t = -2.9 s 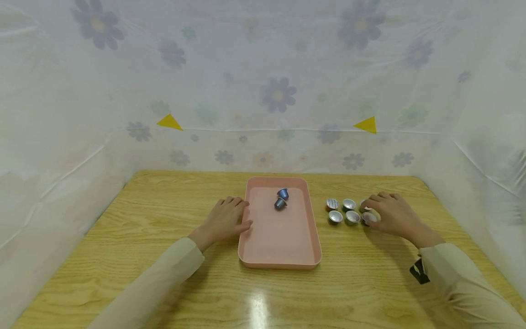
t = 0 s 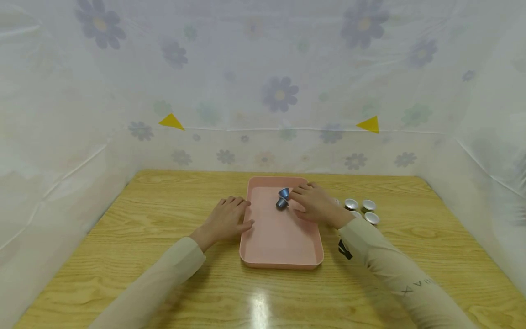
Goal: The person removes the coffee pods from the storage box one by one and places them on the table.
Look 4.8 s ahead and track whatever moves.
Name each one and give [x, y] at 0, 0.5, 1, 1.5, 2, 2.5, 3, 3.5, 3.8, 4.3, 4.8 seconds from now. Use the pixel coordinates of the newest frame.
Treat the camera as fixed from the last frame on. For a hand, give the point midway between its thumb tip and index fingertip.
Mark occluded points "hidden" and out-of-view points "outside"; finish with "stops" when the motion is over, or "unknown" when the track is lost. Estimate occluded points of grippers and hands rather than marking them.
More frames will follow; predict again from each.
dark coffee pod with silver lid: [282, 204] [282, 204] [282, 204] [282, 205] [282, 205] [282, 205] [283, 205] [285, 205] [287, 206] [292, 208] [299, 209]

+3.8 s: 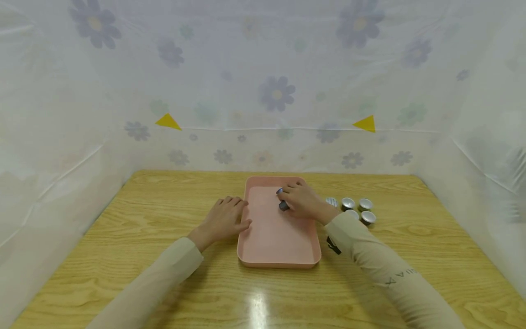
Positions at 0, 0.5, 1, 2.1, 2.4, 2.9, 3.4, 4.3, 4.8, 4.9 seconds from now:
dark coffee pod with silver lid: [284, 206] [290, 208] [297, 208] [318, 209] [326, 214] [332, 221] [336, 227] [338, 230] stops
right hand: [286, 204] [290, 207] [298, 208] [318, 210] [325, 214] [331, 222] [336, 230] stops

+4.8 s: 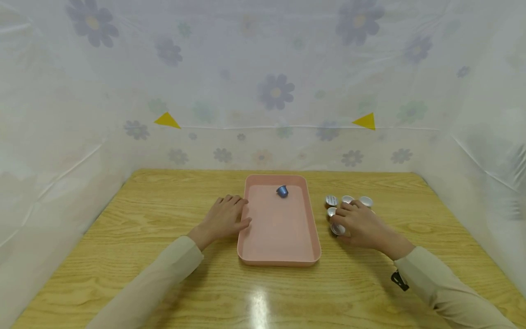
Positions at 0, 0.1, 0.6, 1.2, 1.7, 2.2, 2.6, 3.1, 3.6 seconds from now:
right hand: [338, 231] [338, 231] [338, 230] [333, 223] [323, 216] [312, 208] [304, 200] [298, 193] [291, 191]

